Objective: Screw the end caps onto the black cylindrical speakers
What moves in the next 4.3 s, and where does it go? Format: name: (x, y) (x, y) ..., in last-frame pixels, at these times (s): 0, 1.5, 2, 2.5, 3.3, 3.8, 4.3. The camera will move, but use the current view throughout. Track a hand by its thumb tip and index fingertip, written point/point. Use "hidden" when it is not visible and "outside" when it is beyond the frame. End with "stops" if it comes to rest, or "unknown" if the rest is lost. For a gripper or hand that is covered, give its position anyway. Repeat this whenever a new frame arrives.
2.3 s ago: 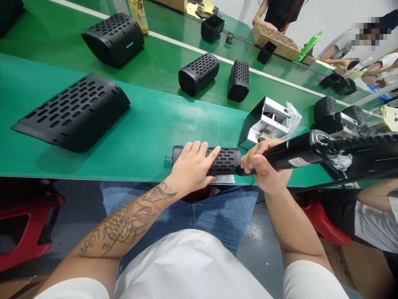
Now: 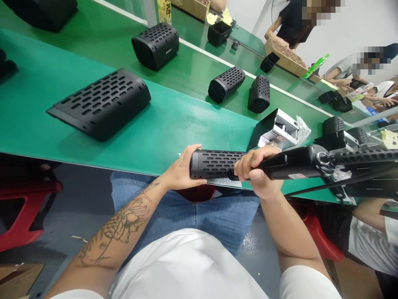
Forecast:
black perforated cylindrical speaker: (221, 164) (224, 167) (222, 166) (220, 165) (214, 149) (213, 70) (217, 73)
black electric screwdriver: (283, 164) (309, 181) (263, 173) (241, 169) (345, 145) (317, 137) (336, 141)
black perforated cylindrical speaker: (226, 84) (226, 84) (226, 84) (226, 84) (226, 84) (226, 84) (273, 67)
left hand: (205, 181)/(202, 145) (207, 183)/(206, 149) (210, 184)/(207, 149) (212, 183)/(210, 150) (198, 164)/(192, 135) (213, 89)/(196, 69) (244, 106)/(231, 85)
right hand: (248, 174)/(255, 169) (306, 206)/(277, 165) (220, 186)/(228, 172) (187, 199)/(205, 180) (314, 139)/(296, 137) (304, 126)/(301, 135) (336, 136)/(320, 137)

